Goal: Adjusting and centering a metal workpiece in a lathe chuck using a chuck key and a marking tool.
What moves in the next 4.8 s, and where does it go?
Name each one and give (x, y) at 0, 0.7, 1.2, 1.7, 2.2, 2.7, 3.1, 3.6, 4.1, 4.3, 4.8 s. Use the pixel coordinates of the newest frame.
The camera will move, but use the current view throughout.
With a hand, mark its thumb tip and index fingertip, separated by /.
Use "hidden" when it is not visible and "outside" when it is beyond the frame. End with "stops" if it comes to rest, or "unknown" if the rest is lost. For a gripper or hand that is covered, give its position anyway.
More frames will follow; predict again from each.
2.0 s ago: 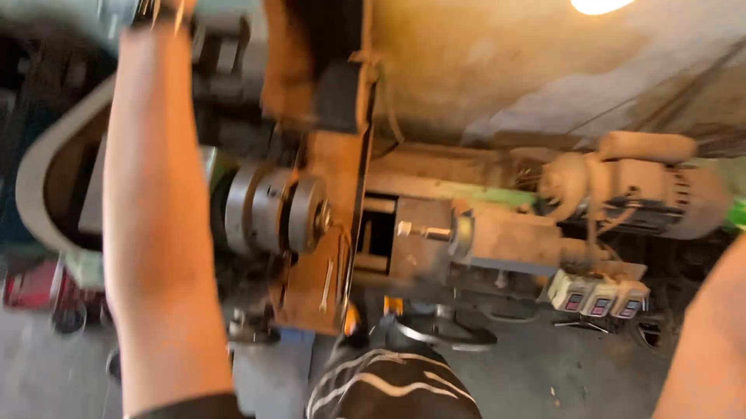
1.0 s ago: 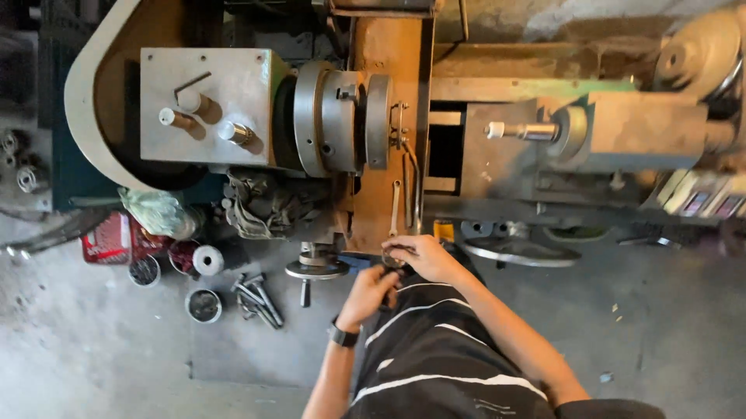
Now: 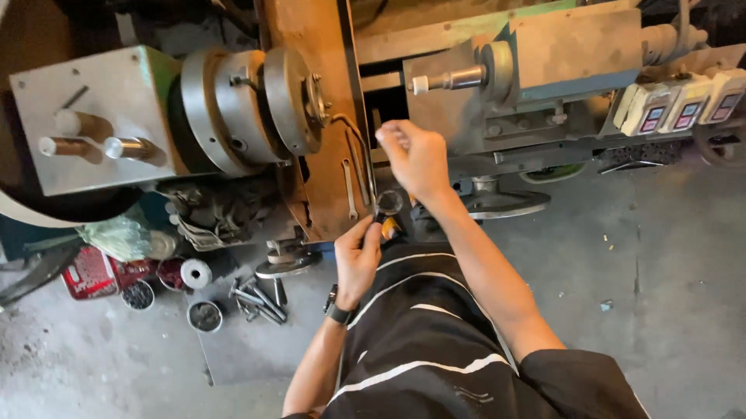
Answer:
dark connecting rod workpiece with ring end: (386, 208) (366, 176) (361, 170) (354, 162) (313, 86) (314, 90) (318, 85) (318, 88) (315, 92) stops
left hand: (373, 226)/(378, 216) (366, 196)/(361, 190) (354, 189)/(372, 198) (355, 184)/(360, 161) (308, 94)/(301, 77) (314, 83)/(309, 73) (322, 85)/(305, 51) (316, 89)/(313, 77) (315, 91)/(312, 82) (313, 90)/(308, 80) (312, 97)/(305, 84)
right hand: (378, 137)/(378, 135) (377, 182)/(368, 158) (380, 168)/(367, 149) (366, 160)/(363, 169) (364, 150)/(361, 146) (318, 128)/(320, 71) (319, 128)/(319, 68) (319, 125)/(320, 70) (319, 126)/(319, 72) stops

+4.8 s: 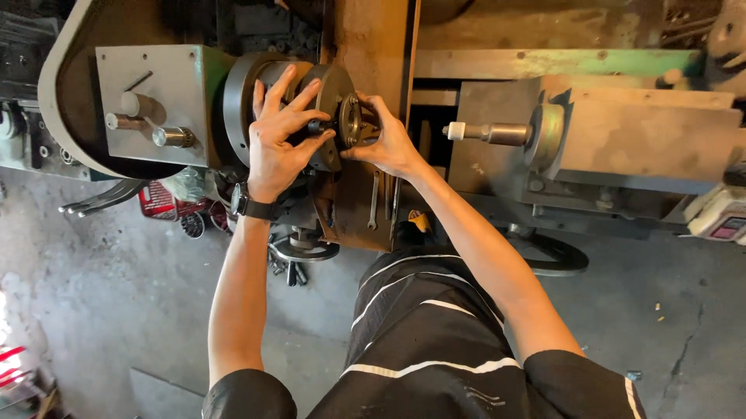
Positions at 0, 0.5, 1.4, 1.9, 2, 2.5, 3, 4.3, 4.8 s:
dark connecting rod workpiece with ring end: (339, 122) (362, 136) (353, 117) (348, 107) (346, 103) (348, 104) hidden hidden (338, 124)
left hand: (334, 131)/(328, 119) (363, 98)/(364, 95) (378, 113)/(367, 101) (364, 137)/(355, 131) (366, 139)/(358, 132) (363, 142)/(355, 134) (368, 137)/(366, 109) (361, 158)/(368, 133) (232, 91)/(226, 75)
right hand: (340, 156)/(353, 99) (339, 157)/(358, 97) (339, 156)/(354, 106) (347, 150)/(354, 95) (347, 149)/(355, 95) (349, 150)/(356, 94) (350, 144)/(356, 97) (382, 170)/(390, 177) (349, 194)/(357, 186)

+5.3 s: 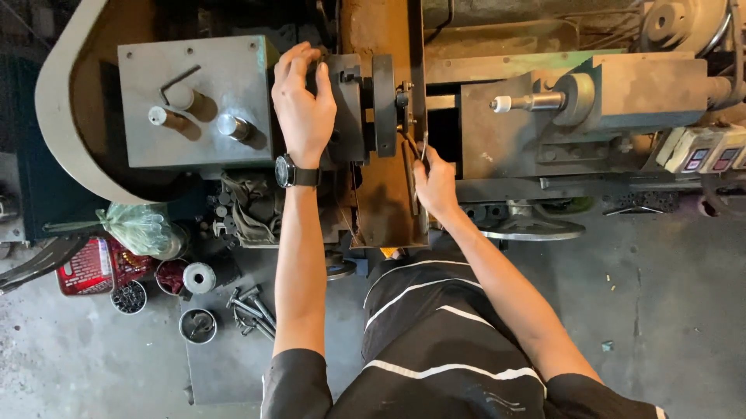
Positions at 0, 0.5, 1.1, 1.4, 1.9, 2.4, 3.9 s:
dark connecting rod workpiece with ring end: (403, 102) (403, 102) (403, 102) (403, 102) (402, 127) (403, 119) (403, 119)
small silver combination wrench: (423, 151) (428, 133) (408, 110) (408, 114) (431, 121) (410, 108) (410, 110)
left hand: (321, 66)/(320, 57) (319, 65)/(321, 59) (322, 63)/(294, 46) (320, 69)/(290, 55) (327, 130)/(291, 109) (326, 74)/(292, 54) (322, 101)/(292, 77)
right hand: (417, 162)/(415, 147) (423, 142)/(416, 142) (405, 144)/(412, 107) (405, 149)/(407, 123) (423, 138)/(425, 112) (410, 143)/(411, 113) (413, 139)/(410, 118)

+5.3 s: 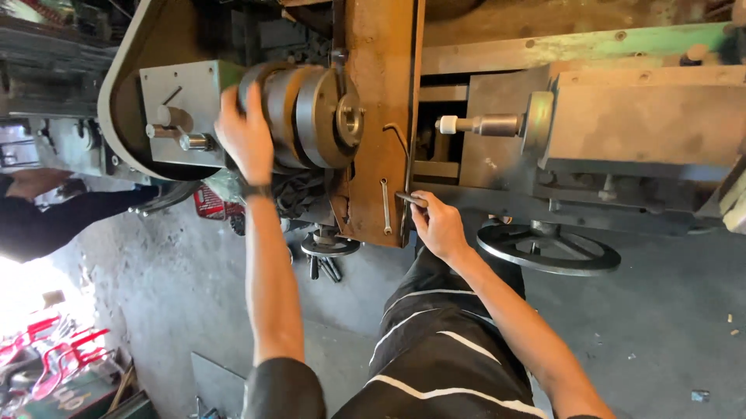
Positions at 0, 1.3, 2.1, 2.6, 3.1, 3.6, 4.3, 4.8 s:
dark connecting rod workpiece with ring end: (344, 99) (337, 130) (339, 138) (339, 138) (348, 103) (343, 140) (346, 101) (336, 142)
straight steel rod: (413, 200) (433, 115) (315, 44) (329, 49) (394, 29) (395, 148) (416, 221) (419, 228)
left hand: (256, 91)/(247, 96) (255, 154)/(225, 142) (254, 75)/(248, 73) (253, 80)/(246, 79) (315, 200)/(308, 187) (260, 63)/(253, 56) (294, 189)/(277, 177) (249, 120)/(231, 110)
right hand: (414, 207)/(413, 196) (411, 117)/(402, 129) (306, 53)/(320, 60) (326, 26)/(324, 10) (392, 17)/(391, 35) (394, 143)/(391, 152) (412, 223)/(410, 225) (412, 229)/(417, 239)

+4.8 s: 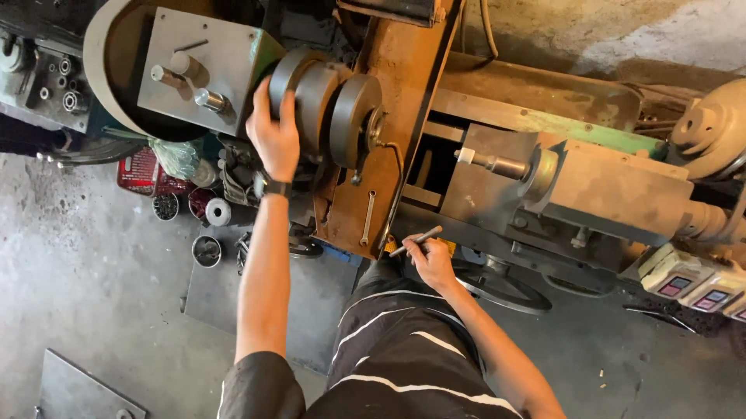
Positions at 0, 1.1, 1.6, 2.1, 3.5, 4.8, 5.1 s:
dark connecting rod workpiece with ring end: (367, 142) (373, 113) (373, 113) (365, 144) (375, 131) (366, 120) (365, 119)
straight steel rod: (416, 241) (403, 55) (412, 55) (433, 218) (431, 250) (377, 53) (377, 57)
left hand: (290, 95)/(274, 80) (291, 78)/(278, 67) (292, 79)/(278, 69) (312, 186)/(293, 175) (312, 49)/(299, 35) (367, 117)/(366, 98) (368, 113)/(368, 106)
right hand: (405, 242)/(405, 252) (402, 37)/(401, 51) (413, 41)/(410, 56) (418, 216)/(412, 231) (423, 252)/(425, 262) (366, 44)/(367, 35) (368, 46)/(375, 58)

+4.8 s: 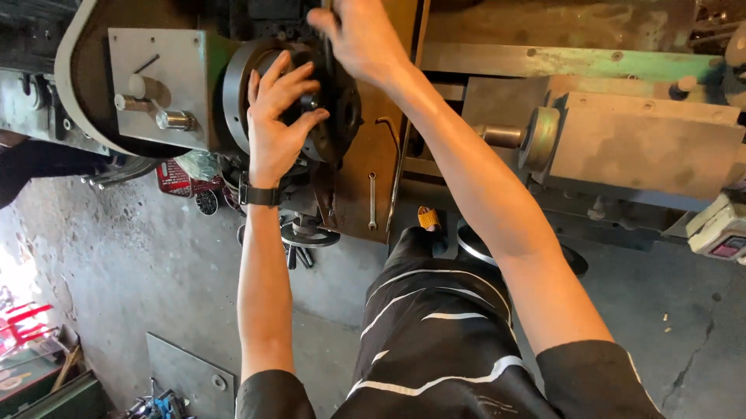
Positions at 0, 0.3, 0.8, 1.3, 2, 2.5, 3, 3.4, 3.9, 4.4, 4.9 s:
dark connecting rod workpiece with ring end: (332, 109) (331, 108) (330, 110) (332, 107) (345, 117) (341, 99) (340, 131) (349, 125) (349, 125) (347, 123) (348, 117)
small silver combination wrench: (373, 201) (373, 201) (373, 201) (373, 201) (373, 201) (373, 201) (373, 201) (373, 201) (368, 206) (360, 144) (354, 136)
straight steel rod: (328, 29) (329, 33) (331, 40) (388, 149) (438, 246) (439, 238) (438, 240) (380, 180) (366, 192) (350, 206) (350, 206)
round steel lathe chuck: (291, 101) (291, 101) (291, 101) (291, 101) (299, 99) (287, 105) (294, 106) (291, 115) (265, 119) stops
left hand: (327, 109)/(319, 89) (327, 105)/(324, 98) (328, 105)/(325, 101) (329, 107)/(326, 95) (253, 60)/(239, 55) (287, 196)/(278, 186) (267, 38)/(255, 34) (239, 72)/(240, 72) (226, 90)/(218, 72) (221, 107)/(204, 91) (231, 123)/(201, 104)
right hand: (311, 22)/(312, 9) (315, 23)/(327, 34) (311, 25)/(312, 2) unknown

